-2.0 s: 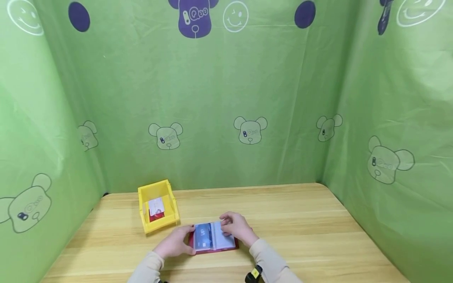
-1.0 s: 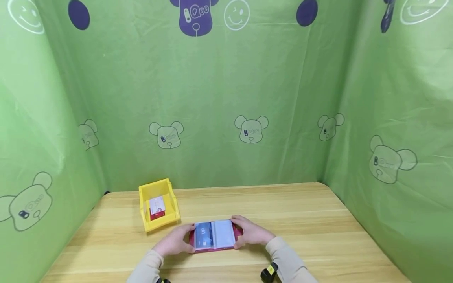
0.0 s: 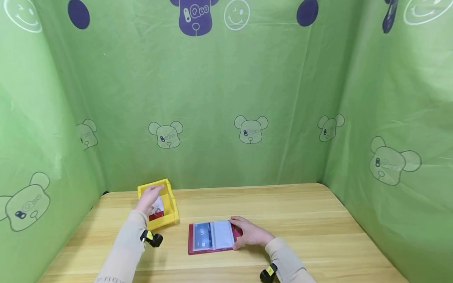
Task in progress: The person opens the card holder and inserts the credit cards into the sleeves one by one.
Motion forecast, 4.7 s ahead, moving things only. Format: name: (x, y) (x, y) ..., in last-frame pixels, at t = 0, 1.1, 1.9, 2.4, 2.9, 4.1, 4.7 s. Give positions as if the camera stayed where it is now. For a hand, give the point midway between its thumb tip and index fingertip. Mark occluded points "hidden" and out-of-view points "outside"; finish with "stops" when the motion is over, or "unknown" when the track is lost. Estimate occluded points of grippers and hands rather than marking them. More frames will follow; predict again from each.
white credit card: (158, 205) (159, 205) (164, 204) (164, 204) (166, 202) (163, 194) (178, 200)
left hand: (174, 186) (169, 189) (170, 191) (171, 190) (175, 197) (169, 192) (182, 197)

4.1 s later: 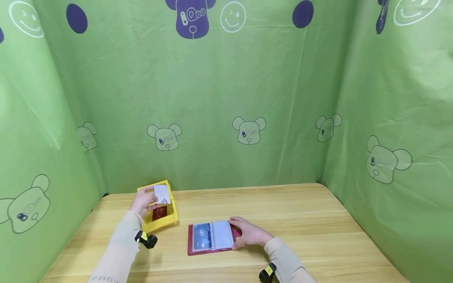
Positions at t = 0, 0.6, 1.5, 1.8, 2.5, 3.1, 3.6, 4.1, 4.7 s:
white credit card: (162, 195) (178, 201) (201, 229) (205, 233) (205, 234) (206, 234) (207, 235) (211, 235) (220, 234)
left hand: (168, 193) (182, 198) (206, 223) (209, 227) (209, 227) (210, 227) (212, 226) (216, 226) (224, 225)

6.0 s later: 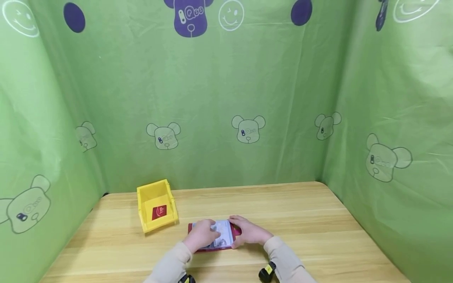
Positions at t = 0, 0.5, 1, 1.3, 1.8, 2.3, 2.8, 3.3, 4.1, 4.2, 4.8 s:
white credit card: (222, 233) (223, 234) (227, 229) (218, 229) (206, 232) (202, 235) stops
red VIP card: (159, 212) (159, 212) (159, 212) (159, 212) (159, 212) (159, 212) (159, 212) (159, 212) (165, 209) stops
left hand: (229, 226) (231, 228) (239, 227) (233, 227) (214, 226) (207, 231) (196, 217) (177, 196) (172, 194) (172, 194) (174, 198)

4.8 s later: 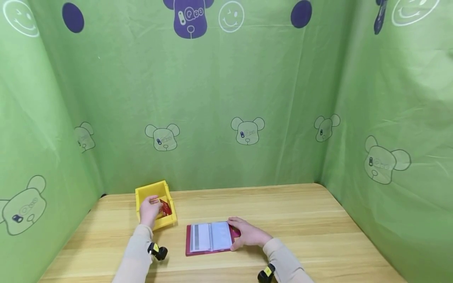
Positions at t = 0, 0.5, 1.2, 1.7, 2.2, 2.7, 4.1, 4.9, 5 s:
red VIP card: (165, 208) (165, 207) (162, 202) (164, 203) (166, 205) (188, 214) (214, 230) (218, 228) (218, 228)
left hand: (172, 199) (174, 201) (168, 197) (169, 198) (170, 200) (191, 208) (217, 222) (205, 219) (204, 221)

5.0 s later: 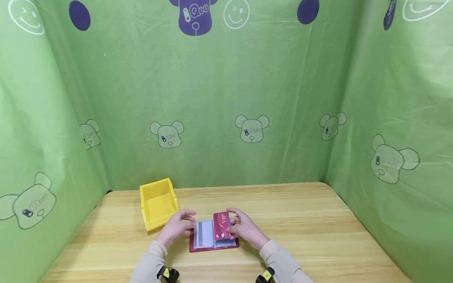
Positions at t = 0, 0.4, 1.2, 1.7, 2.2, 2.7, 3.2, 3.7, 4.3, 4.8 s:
red VIP card: (222, 226) (220, 230) (218, 230) (214, 231) (212, 231) (207, 232) stops
left hand: (207, 219) (207, 229) (208, 231) (208, 231) (208, 231) (208, 231) (208, 231) (208, 231) (204, 226) (203, 218)
right hand: (238, 218) (237, 221) (234, 223) (230, 224) (232, 223) (227, 225) (226, 225) (239, 217) (246, 230) (246, 230)

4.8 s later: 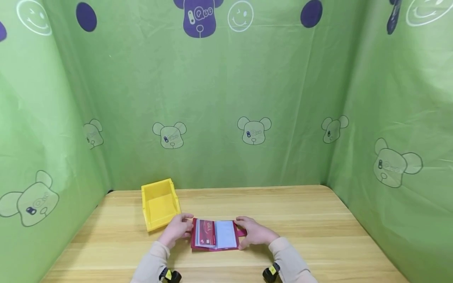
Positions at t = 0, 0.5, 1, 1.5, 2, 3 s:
red card holder: (216, 235) (222, 233) (226, 233) (227, 234) (226, 234) hidden
left hand: (204, 219) (220, 219) (230, 228) stops

